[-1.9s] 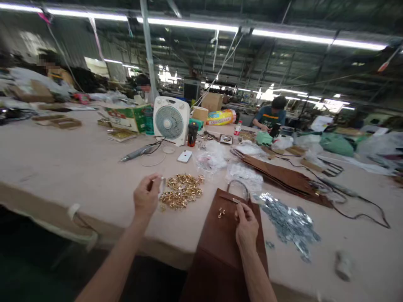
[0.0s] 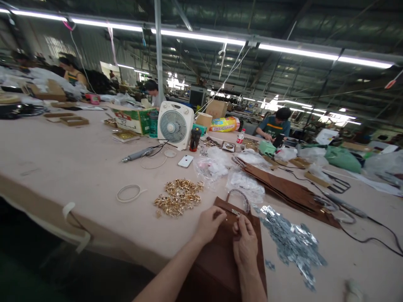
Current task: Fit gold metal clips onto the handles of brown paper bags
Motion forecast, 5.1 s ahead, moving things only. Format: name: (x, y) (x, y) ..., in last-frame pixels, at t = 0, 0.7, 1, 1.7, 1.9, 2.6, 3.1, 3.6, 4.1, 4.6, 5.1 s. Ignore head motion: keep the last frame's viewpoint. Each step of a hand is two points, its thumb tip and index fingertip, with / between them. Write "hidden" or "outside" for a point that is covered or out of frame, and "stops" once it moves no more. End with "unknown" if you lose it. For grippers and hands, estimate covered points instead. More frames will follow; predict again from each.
gold metal clip: (236, 225) (228, 217) (228, 216) (227, 216) (226, 217) (219, 219) (225, 218) (229, 222) (227, 218) (232, 221) (246, 220)
left hand: (226, 214)/(227, 216) (227, 214)/(224, 217) (226, 215)/(224, 217) (227, 217)/(225, 218) (227, 216)/(224, 219) (221, 211)/(220, 218) (222, 214)/(221, 216) (231, 231)/(228, 221) (228, 224)/(227, 214) (224, 221)/(224, 208) (223, 214)/(217, 204)
right hand: (240, 218)/(239, 217) (232, 218)/(230, 213) (231, 218)/(229, 216) (230, 219)/(231, 212) (230, 219)/(229, 215) (224, 220)/(220, 216) (229, 218)/(225, 216) (234, 219)/(230, 221) (231, 220)/(229, 217) (236, 219)/(235, 218) (250, 220)/(247, 221)

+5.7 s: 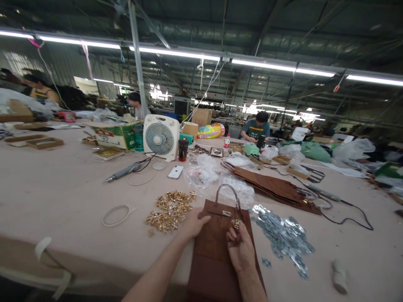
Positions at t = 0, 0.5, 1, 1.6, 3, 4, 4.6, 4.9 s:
brown bag with handles: (220, 256) (214, 259) (208, 274) (209, 282) (207, 275) (205, 267) stops
gold metal clip: (236, 223) (239, 236) (231, 230) (224, 230) (223, 229) (218, 226) stops
left hand: (211, 218)/(207, 218) (201, 206)/(205, 204) (192, 226)/(196, 221) (207, 243)/(206, 225) (196, 217)/(196, 214) (196, 217)/(207, 221) stops
right hand: (239, 224)/(238, 224) (243, 234)/(241, 233) (236, 230)/(232, 230) (228, 227)/(227, 227) (225, 227)/(224, 225) (222, 224)/(220, 223) (220, 226)/(218, 223) (221, 228)/(218, 223)

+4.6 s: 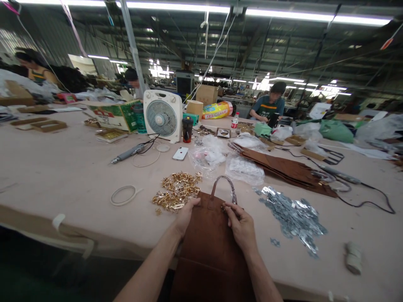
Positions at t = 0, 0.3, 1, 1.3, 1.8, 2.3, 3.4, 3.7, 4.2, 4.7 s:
gold metal clip: (224, 207) (226, 210) (226, 208) (225, 209) (223, 210) (222, 210) (223, 210) (220, 210) (222, 213) (218, 217)
left hand: (203, 200)/(215, 200) (202, 201)/(214, 201) (203, 201)/(215, 202) (202, 201)/(214, 202) (202, 201)/(213, 200) (202, 201)/(213, 199) (202, 201)/(212, 199) (201, 202)/(212, 199) (199, 202)/(207, 206) (196, 210)/(195, 206)
right hand: (228, 208)/(225, 205) (230, 210)/(226, 205) (229, 214)/(225, 207) (229, 215)/(224, 207) (227, 215)/(222, 209) (225, 214)/(221, 209) (227, 214)/(223, 209) (226, 214)/(221, 212) (223, 218)/(223, 212) unknown

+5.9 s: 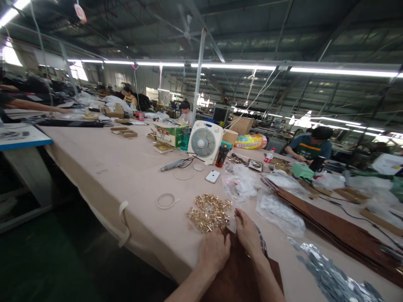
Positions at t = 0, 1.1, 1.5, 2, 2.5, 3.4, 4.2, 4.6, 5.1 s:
brown bag with handles: (239, 273) (237, 266) (238, 273) (236, 300) outside outside outside outside (240, 282)
gold metal clip: hidden (228, 209) (240, 210) (243, 244) (244, 244) (240, 245) (236, 242) (235, 243) hidden
left hand: (227, 236)/(225, 235) (226, 235)/(224, 236) (227, 234)/(224, 235) (227, 231)/(227, 229) (229, 230)/(228, 225) (229, 235)/(228, 229) (230, 234)/(228, 230) (228, 235)/(227, 231) (228, 235)/(230, 233)
right hand: (237, 217)/(234, 210) (229, 210)/(228, 206) (238, 210)/(237, 207) (245, 247)/(243, 242) (244, 246)/(243, 243) (239, 248)/(239, 243) (236, 247)/(234, 243) (234, 246)/(234, 242) (233, 244)/(232, 243)

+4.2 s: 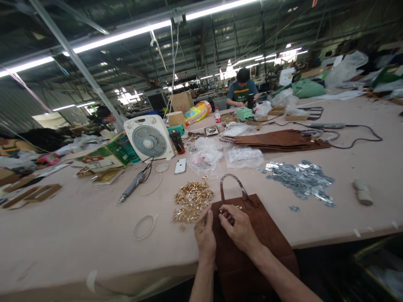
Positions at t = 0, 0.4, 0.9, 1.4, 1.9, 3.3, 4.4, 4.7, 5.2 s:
brown bag with handles: (251, 249) (250, 249) (238, 239) (240, 242) (239, 229) (234, 223) (253, 246) (252, 252) (258, 255)
gold metal clip: hidden hidden hidden hidden hidden (203, 185) (271, 201) (270, 203) (265, 212)
left hand: (212, 211)/(211, 207) (212, 212)/(212, 207) (211, 213)/(213, 208) (218, 217)/(220, 211) (220, 219)/(221, 210) (218, 219)/(220, 210) (220, 211)/(221, 207) (221, 212)/(222, 208) (251, 206)/(258, 196)
right hand: (222, 216)/(220, 214) (221, 216)/(220, 212) (219, 216)/(220, 213) (223, 217)/(222, 213) (221, 183)/(217, 183) (204, 187)/(201, 185) (275, 204)/(271, 197) (275, 205)/(272, 202) (269, 215)/(265, 213)

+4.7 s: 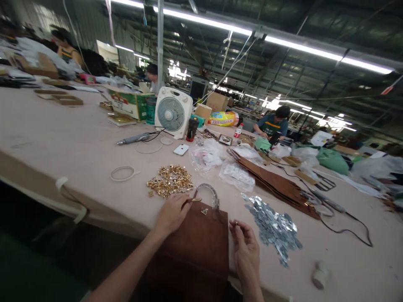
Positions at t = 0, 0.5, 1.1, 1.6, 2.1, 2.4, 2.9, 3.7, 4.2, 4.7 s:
brown bag with handles: (192, 249) (195, 254) (193, 258) (193, 260) (196, 252) (199, 249) (195, 247) (196, 248) (196, 247) (205, 241)
gold metal clip: (234, 223) (225, 226) hidden hidden (229, 219) (229, 217) (223, 216) (221, 217) (219, 214) (225, 217)
left hand: (189, 203)/(192, 200) (216, 215)/(227, 212) (228, 219)/(226, 216) (246, 206)/(240, 221) (232, 205)/(233, 204) (216, 228)/(219, 206) (214, 230)/(219, 207) (212, 225)/(222, 211) (212, 225)/(222, 214) (217, 220)/(224, 210)
right hand: (236, 227)/(235, 224) (226, 230)/(224, 227) (221, 233)/(217, 232) (221, 231)/(218, 230) (229, 221)/(228, 221) (228, 217)/(228, 220) (223, 218)/(224, 220) (222, 219)/(222, 219) (220, 220)/(218, 219) (245, 222)/(246, 216)

